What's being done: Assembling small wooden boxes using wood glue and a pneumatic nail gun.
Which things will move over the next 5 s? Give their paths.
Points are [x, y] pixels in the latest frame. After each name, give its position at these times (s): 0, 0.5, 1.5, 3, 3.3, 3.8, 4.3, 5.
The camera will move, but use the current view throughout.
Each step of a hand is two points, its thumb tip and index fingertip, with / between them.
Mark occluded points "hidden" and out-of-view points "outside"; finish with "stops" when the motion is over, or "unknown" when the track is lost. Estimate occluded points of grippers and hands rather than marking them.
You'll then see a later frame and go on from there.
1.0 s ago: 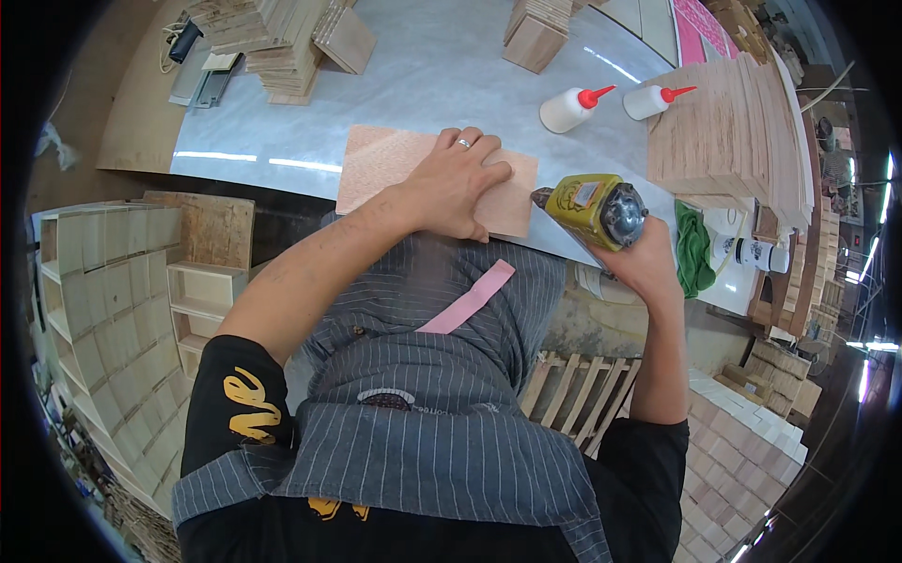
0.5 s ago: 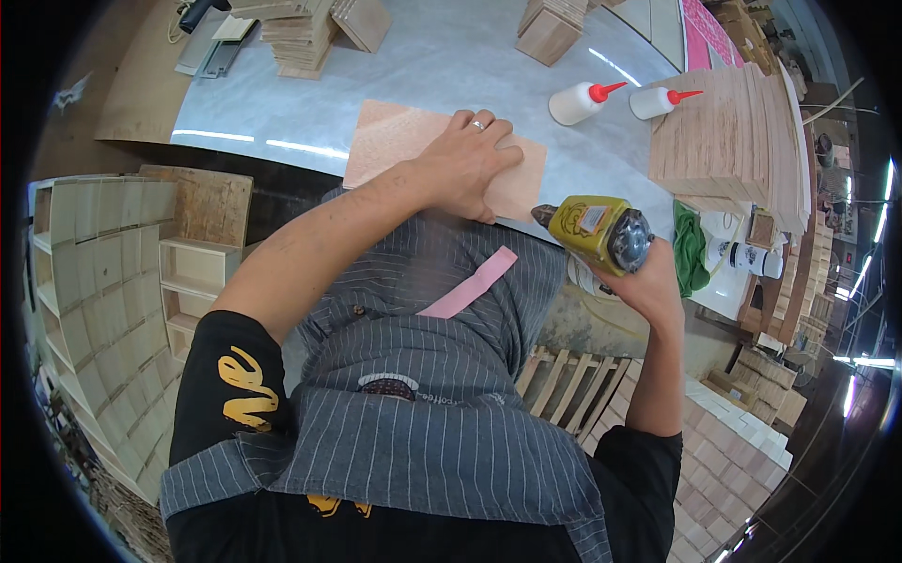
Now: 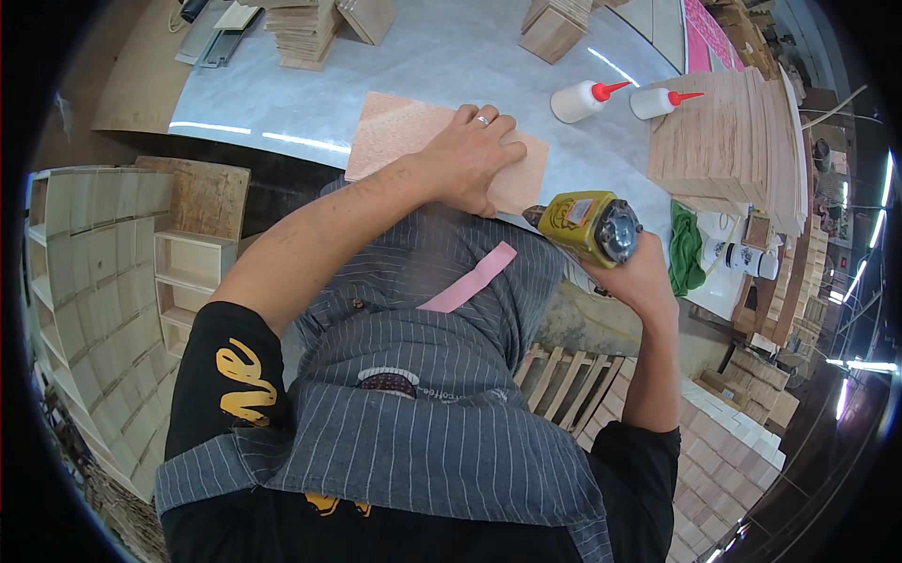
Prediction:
small wooden box: [447, 153] [446, 152] [452, 151] [417, 128] [437, 107] [434, 105] [437, 131] [455, 140]
yellow pneumatic nail gun: [588, 229] [565, 222] [530, 200] [445, 164] [474, 129] [466, 132] [480, 112] [481, 78]
left hand: [483, 206]/[515, 158] [394, 191]/[443, 116] [397, 187]/[444, 110] [379, 173]/[418, 103] [390, 153]/[430, 85] [391, 155]/[433, 85] [396, 160]/[377, 105] [406, 139]/[409, 156]
right hand: [583, 259]/[597, 239] [558, 254]/[572, 228] [529, 235]/[543, 209] [450, 202]/[451, 159] [471, 168]/[481, 130] [465, 167]/[471, 136] [475, 154]/[486, 117] [475, 110]/[487, 78]

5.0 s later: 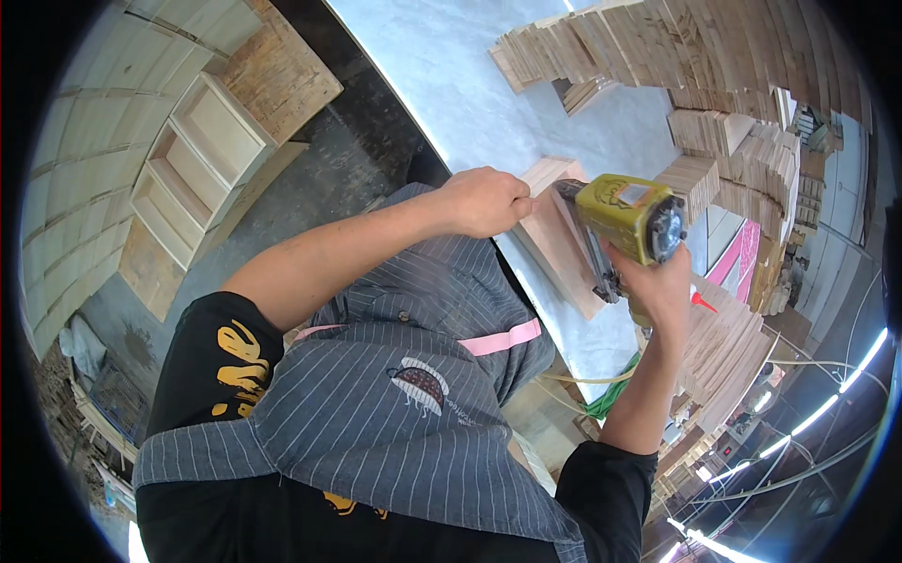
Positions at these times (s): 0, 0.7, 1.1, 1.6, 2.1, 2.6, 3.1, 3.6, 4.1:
small wooden box: [564, 236] [565, 237] [570, 236] [557, 231] [556, 231] [555, 230] [555, 230] [564, 229] [587, 252]
yellow pneumatic nail gun: [627, 225] [641, 212] [668, 250] [657, 310] [654, 303] [647, 275] [643, 271] [628, 327] [616, 320]
left hand: [534, 207]/[514, 211] [534, 210]/[501, 216] [533, 217]/[517, 196] [539, 275]/[595, 240] unknown
right hand: [608, 246]/[628, 225] [624, 223]/[641, 212] [646, 257]/[658, 250] [642, 317]/[649, 318] [638, 311]/[646, 311] [630, 285]/[642, 286] [626, 277]/[646, 270] [615, 330]/[628, 338] [585, 318]/[617, 321]

